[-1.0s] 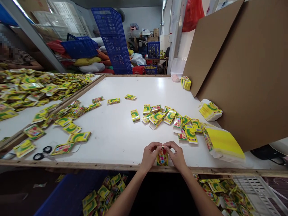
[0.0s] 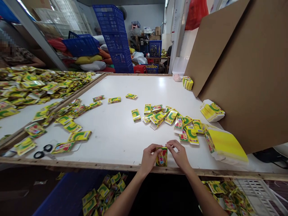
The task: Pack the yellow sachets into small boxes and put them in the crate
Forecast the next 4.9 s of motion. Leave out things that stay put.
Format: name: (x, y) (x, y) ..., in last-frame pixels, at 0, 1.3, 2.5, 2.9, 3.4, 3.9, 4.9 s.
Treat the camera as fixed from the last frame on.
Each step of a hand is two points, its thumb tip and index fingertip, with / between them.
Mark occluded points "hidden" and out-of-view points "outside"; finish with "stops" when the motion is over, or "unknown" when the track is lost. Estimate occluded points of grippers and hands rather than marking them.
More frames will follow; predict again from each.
small yellow-green box: (179, 124) (162, 156) (162, 157) (162, 158) (154, 157) (119, 157) (119, 157)
small yellow-green box: (184, 135) (184, 135) (184, 135) (184, 135) (184, 135) (171, 140) (162, 156)
left hand: (161, 149)/(162, 148) (161, 152)/(162, 149) (161, 149)/(162, 146) (162, 149)/(163, 147) (151, 151)/(153, 148) (157, 155)/(157, 144) (161, 149)/(160, 141)
right hand: (168, 146)/(166, 146) (168, 150)/(167, 148) (166, 149)/(164, 147) (166, 148)/(164, 148) (174, 144)/(172, 141) (177, 139)/(177, 141) (166, 145)/(164, 141)

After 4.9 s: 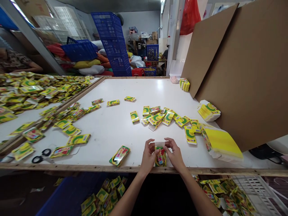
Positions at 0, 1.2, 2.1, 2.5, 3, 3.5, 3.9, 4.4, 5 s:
small yellow-green box: (120, 156) (120, 156) (130, 155) hidden hidden hidden hidden hidden hidden
small yellow-green box: (160, 156) (133, 155) (140, 154) hidden hidden hidden hidden hidden hidden
small yellow-green box: (155, 119) (155, 119) (155, 119) (161, 128) (168, 143) (163, 156) stops
small yellow-green box: (154, 125) (154, 125) (152, 123) (157, 127) (148, 145) stops
left hand: (159, 149)/(158, 141) (134, 147)/(135, 144) (138, 152)/(134, 146) (91, 171)/(82, 163) (163, 149)/(160, 139) (163, 155)/(162, 146) (161, 150)/(161, 144) (161, 150)/(163, 147) (162, 149)/(162, 147)
right hand: (165, 145)/(163, 141) (168, 148)/(167, 144) (151, 127)/(150, 120) (163, 130)/(159, 126) (167, 139)/(171, 131) (169, 150)/(169, 145) (167, 148)/(164, 146) (164, 148)/(162, 147) (164, 148)/(163, 147)

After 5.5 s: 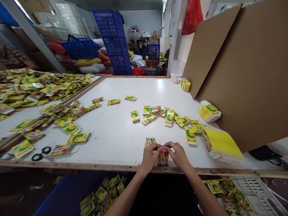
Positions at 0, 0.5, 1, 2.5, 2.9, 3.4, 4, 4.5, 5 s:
small yellow-green box: (149, 143) (149, 143) (149, 143) (149, 148) (153, 151) (158, 156) (158, 156) (153, 155) hidden
left hand: (163, 147)/(164, 149) (163, 146)/(164, 148) (162, 148)/(163, 146) (114, 162)/(116, 157) (153, 150)/(148, 142) (158, 150)/(157, 147) (159, 146)/(159, 145) (152, 148)/(154, 146) (131, 126)/(127, 121)
right hand: (165, 147)/(163, 147) (165, 147)/(164, 148) (167, 147)/(165, 148) (157, 152)/(143, 146) (156, 148)/(159, 142) (162, 148)/(160, 149) (160, 146)/(160, 145) (164, 148)/(160, 146) (161, 148)/(159, 148)

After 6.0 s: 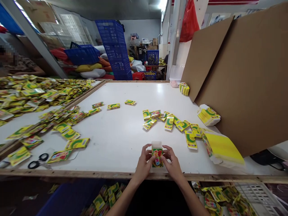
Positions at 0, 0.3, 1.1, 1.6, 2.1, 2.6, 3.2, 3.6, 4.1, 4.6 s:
small yellow-green box: (157, 157) (159, 162) (159, 162) hidden hidden hidden hidden hidden hidden hidden
small yellow-green box: (169, 122) (169, 122) (169, 122) (169, 122) (156, 145) (161, 161) (161, 162) (162, 161) (154, 160) hidden
small yellow-green box: (191, 140) (191, 140) (191, 140) (191, 140) (191, 140) (191, 140) (191, 140) (191, 140) (191, 140) (178, 146)
left hand: (156, 155)/(152, 145) (159, 157)/(159, 152) (160, 154)/(161, 152) (115, 161)/(117, 159) (150, 155)/(149, 146) (161, 157)/(161, 153) (160, 153)/(161, 151) (161, 150)/(161, 151) (152, 154)/(154, 153) (114, 163)/(110, 154)
right hand: (162, 156)/(163, 147) (164, 153)/(162, 154) (163, 153)/(160, 153) (170, 130)/(170, 126) (161, 141)/(157, 143) (165, 155)/(165, 151) (165, 153)/(163, 152) (164, 149)/(164, 151) (176, 148)/(175, 144) (184, 141)/(182, 141)

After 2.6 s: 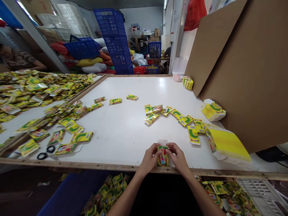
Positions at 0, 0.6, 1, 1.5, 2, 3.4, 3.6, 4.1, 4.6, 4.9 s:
small yellow-green box: (162, 155) (163, 156) (163, 156) (155, 155) hidden hidden hidden hidden hidden hidden
small yellow-green box: (194, 135) (194, 135) (194, 135) (194, 135) (180, 141) (161, 156) (161, 157) hidden hidden hidden
small yellow-green box: (152, 119) (152, 119) (152, 119) (152, 119) (152, 119) (152, 119) (152, 119) (152, 119) (151, 147) (157, 157)
left hand: (163, 151)/(163, 148) (162, 148)/(163, 146) (163, 145)/(162, 146) (154, 148)/(155, 147) (116, 157)/(112, 148) (161, 146)/(161, 147) (161, 150)/(162, 148) (110, 158)/(110, 154) (146, 148)/(143, 139) (156, 151)/(155, 143)
right hand: (167, 150)/(166, 145) (166, 148)/(165, 146) (166, 144)/(166, 146) (178, 143)/(176, 139) (186, 136)/(184, 136) (164, 145)/(163, 147) (164, 149)/(163, 149) (150, 132)/(148, 130) (155, 139)/(152, 139) (161, 149)/(161, 144)

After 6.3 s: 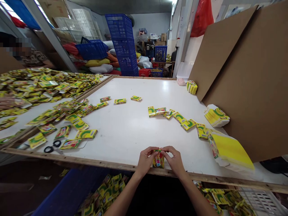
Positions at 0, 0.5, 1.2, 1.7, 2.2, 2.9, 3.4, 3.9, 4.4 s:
small yellow-green box: (160, 110) (160, 110) (160, 157) (163, 159) (165, 160) (165, 158) (145, 154) hidden hidden
left hand: (159, 153)/(160, 150) (102, 169)/(103, 164) (160, 153)/(158, 144) (164, 153)/(165, 151) (164, 152)/(166, 151) (165, 153)/(166, 151) (143, 150)/(142, 144) (125, 142)/(124, 137) (154, 113)/(150, 113)
right hand: (162, 153)/(160, 152) (163, 117)/(163, 112) (166, 147)/(164, 149) (167, 150)/(165, 151) (168, 152)/(165, 151) (169, 152)/(167, 151) (154, 149)/(153, 142) (158, 146)/(156, 146) (161, 143)/(159, 143)

